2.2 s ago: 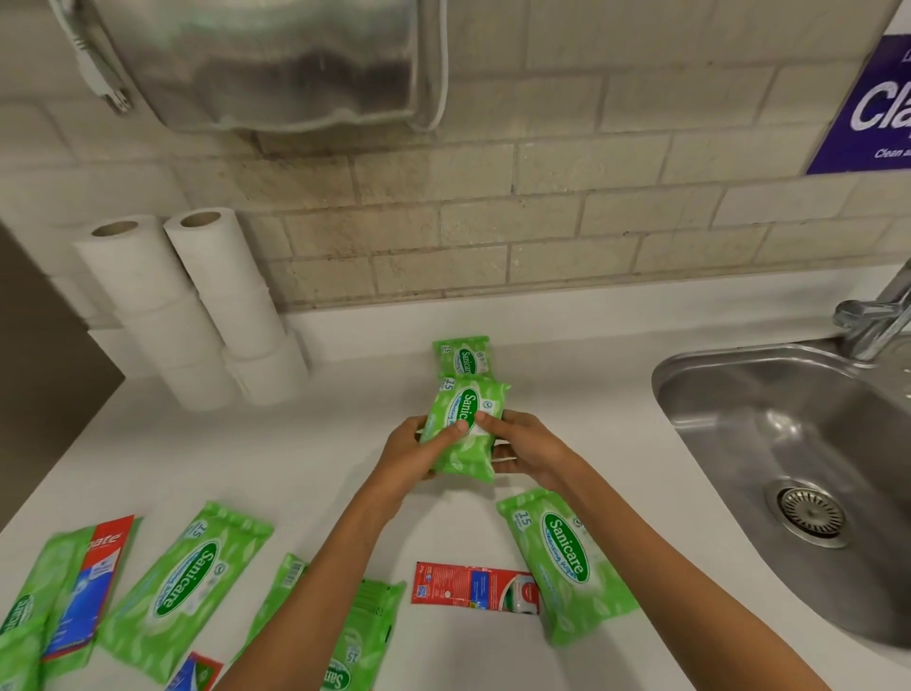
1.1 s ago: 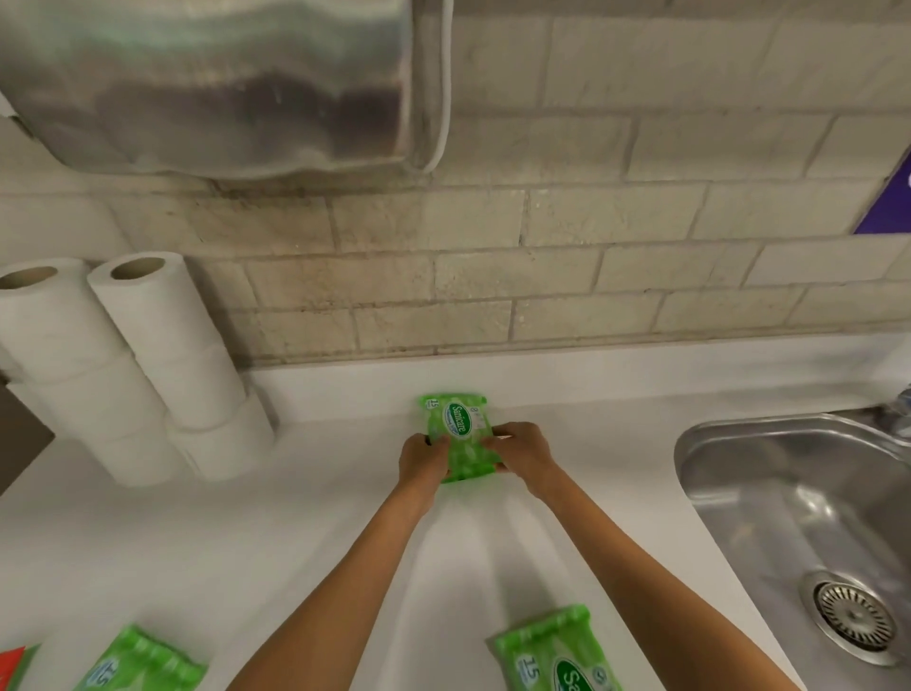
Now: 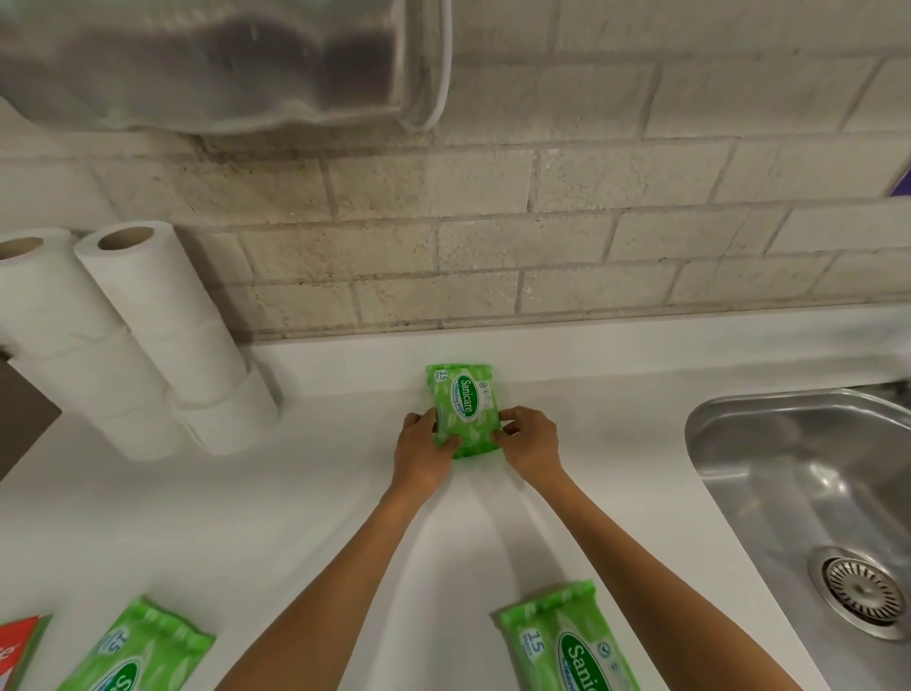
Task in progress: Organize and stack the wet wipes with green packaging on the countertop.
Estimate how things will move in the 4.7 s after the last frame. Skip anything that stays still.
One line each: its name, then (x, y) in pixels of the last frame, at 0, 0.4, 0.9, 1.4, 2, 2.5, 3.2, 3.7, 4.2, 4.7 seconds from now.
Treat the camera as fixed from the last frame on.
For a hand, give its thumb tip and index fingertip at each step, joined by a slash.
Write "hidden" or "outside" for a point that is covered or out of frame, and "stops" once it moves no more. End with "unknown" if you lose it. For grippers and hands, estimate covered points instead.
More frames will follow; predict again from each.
green Sanicare wet wipes pack: outside outside outside outside outside (306, 663) (341, 646) (352, 563) (428, 471) (473, 387)
left hand: (457, 433)/(448, 415) (450, 436)/(418, 405) (348, 515)/(344, 491) outside/(287, 661) outside/(314, 684) outside (290, 650)/(318, 653) (302, 583)/(298, 586) (403, 489)/(405, 484) (455, 391)/(443, 405)
right hand: (494, 436)/(498, 417) (490, 422)/(506, 390) (387, 512)/(387, 491) (316, 615)/(323, 591) (367, 644)/(376, 618) (317, 631)/(323, 615) (326, 628)/(330, 618) (363, 594)/(366, 582) (446, 493)/(447, 495) (495, 401)/(507, 391)

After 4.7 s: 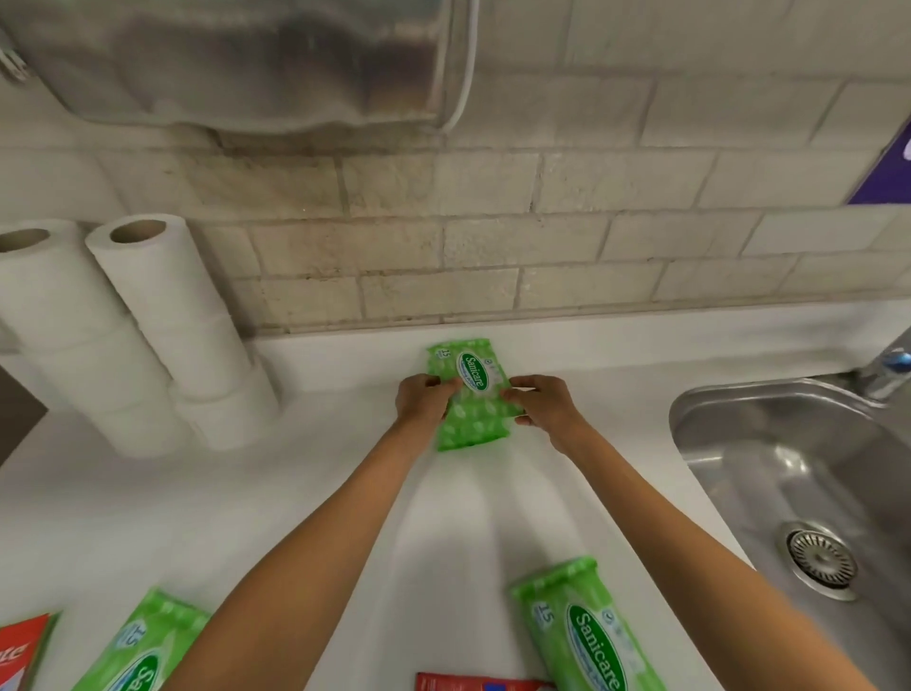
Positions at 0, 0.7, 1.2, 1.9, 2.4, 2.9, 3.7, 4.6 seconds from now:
green Sanicare wet wipes pack: (144, 654) (144, 654) (144, 654) (144, 654) (144, 654) (144, 654) (171, 658) (322, 538)
left hand: (459, 382)/(449, 395) (460, 402)/(445, 396) (454, 403)/(444, 407) (457, 410)/(450, 417) (439, 472)/(421, 446) (229, 641)/(218, 602) outside/(83, 676) (259, 507)/(238, 583)
right hand: (498, 391)/(507, 383) (485, 415)/(498, 383) (483, 416)/(500, 388) (485, 428)/(505, 404) (484, 435)/(478, 415) (309, 600)/(306, 574) (245, 675)/(255, 643) (327, 554)/(327, 551)

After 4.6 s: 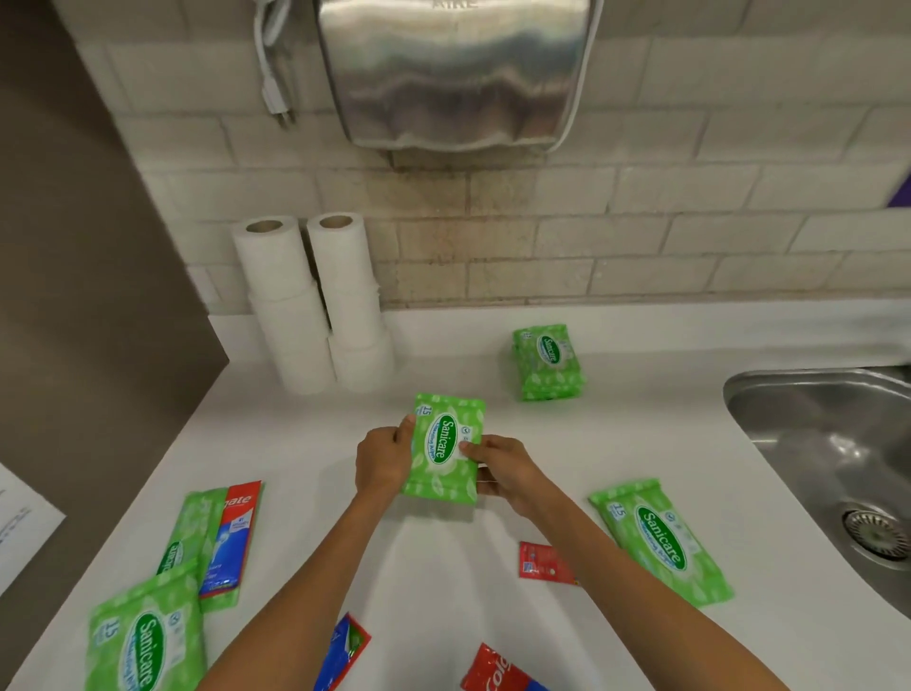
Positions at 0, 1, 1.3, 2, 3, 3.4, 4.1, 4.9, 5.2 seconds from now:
green Sanicare wet wipes pack: (444, 447) (480, 394) (478, 399) (484, 385) (485, 374) stops
green Sanicare wet wipes pack: (145, 641) (145, 641) (145, 641) (145, 641) (145, 641) (145, 641) (170, 642) (274, 522) (382, 457)
left hand: (408, 412)/(399, 457) (473, 395)/(464, 397) (479, 413)/(453, 389) (477, 405)/(474, 385) (450, 410)/(441, 383) (287, 470)/(272, 446) (151, 638)/(83, 658) (236, 501)/(229, 529) (357, 441)/(361, 451)
right hand: (458, 445)/(456, 446) (499, 416)/(509, 400) (503, 420)/(510, 404) (513, 400)/(520, 400) (472, 408)/(472, 408) (337, 470)/(337, 464) (208, 632)/(194, 645) (292, 512)/(310, 508) (399, 445)/(400, 457)

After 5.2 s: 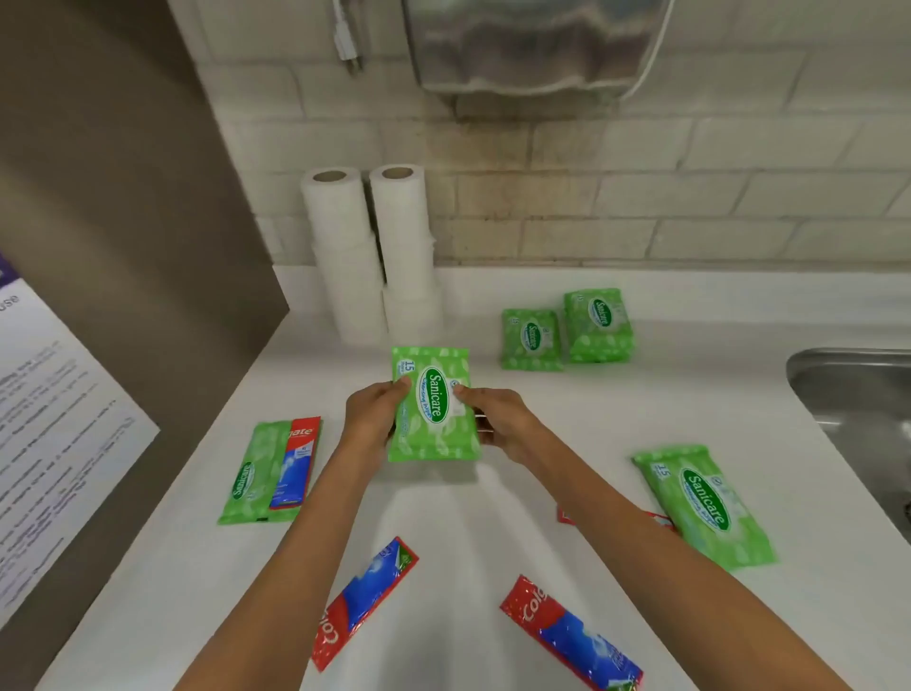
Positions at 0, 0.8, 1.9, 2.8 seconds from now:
green Sanicare wet wipes pack: (433, 403) (528, 348) (532, 339) (535, 332)
left hand: (412, 384)/(416, 393) (516, 343)/(509, 351) (529, 369)/(517, 342) (529, 361)/(510, 334)
right hand: (451, 391)/(452, 402) (557, 354)/(561, 368) (566, 367)/(567, 375) (550, 363)/(550, 370)

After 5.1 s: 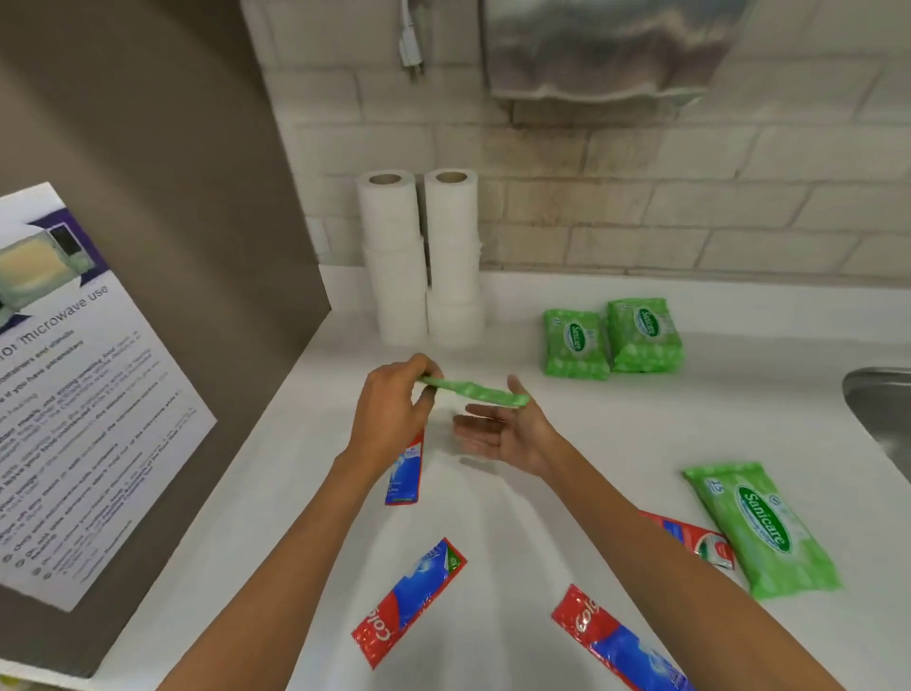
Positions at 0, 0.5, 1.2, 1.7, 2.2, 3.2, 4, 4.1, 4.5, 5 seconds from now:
green Sanicare wet wipes pack: (475, 392) (543, 399) (571, 386) (578, 389) (576, 349) (581, 333) stops
green Sanicare wet wipes pack: (762, 524) (762, 524) (762, 524) (762, 524) (762, 524) (762, 524) (762, 524) (762, 524) (762, 526) (750, 503)
left hand: (427, 384)/(431, 375) (486, 386)/(492, 376) (546, 356)/(551, 352) (562, 332)/(562, 347) (554, 356)/(554, 355) (583, 366)/(570, 333) (631, 391)/(610, 368) (650, 418)/(623, 402) (719, 493)/(716, 500) (763, 501)/(744, 483)
right hand: (503, 376)/(463, 411) (562, 391)/(554, 391) (621, 356)/(604, 360) (597, 395)/(593, 386) (607, 367)/(608, 379) (602, 369)/(598, 375) (679, 407)/(682, 402) (717, 435)/(724, 427) (782, 502)/(792, 507) (766, 502)/(770, 514)

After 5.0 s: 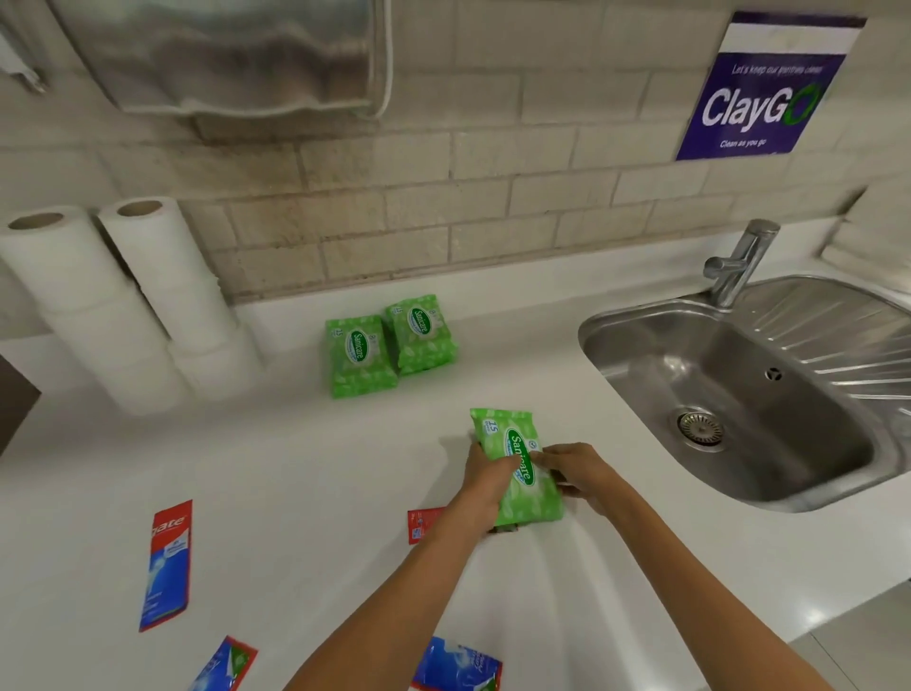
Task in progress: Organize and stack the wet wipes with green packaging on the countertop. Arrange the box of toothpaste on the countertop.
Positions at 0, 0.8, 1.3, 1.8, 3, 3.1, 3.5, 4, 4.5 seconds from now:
green Sanicare wet wipes pack: (518, 464) (384, 383) (351, 357) (362, 352) stops
red and blue Colgate toothpaste sachet: (427, 524) (427, 524) (427, 524) (427, 524) (427, 524) (427, 524) (461, 521) (470, 503) (487, 403)
left hand: (523, 461)/(512, 448) (367, 388)/(370, 388) (327, 356)/(330, 361) (345, 344)/(343, 350) (346, 389)/(338, 377) (365, 429)/(363, 417) (439, 537)/(433, 490) (430, 520)/(431, 518) (483, 434)/(483, 430)
right hand: (528, 459)/(533, 469) (391, 381)/(392, 384) (396, 349)/(395, 344) (377, 365)/(383, 324) (382, 383)/(379, 364) (397, 402)/(394, 388) (446, 449)/(433, 444) (483, 443)/(474, 442) (505, 419)/(497, 422)

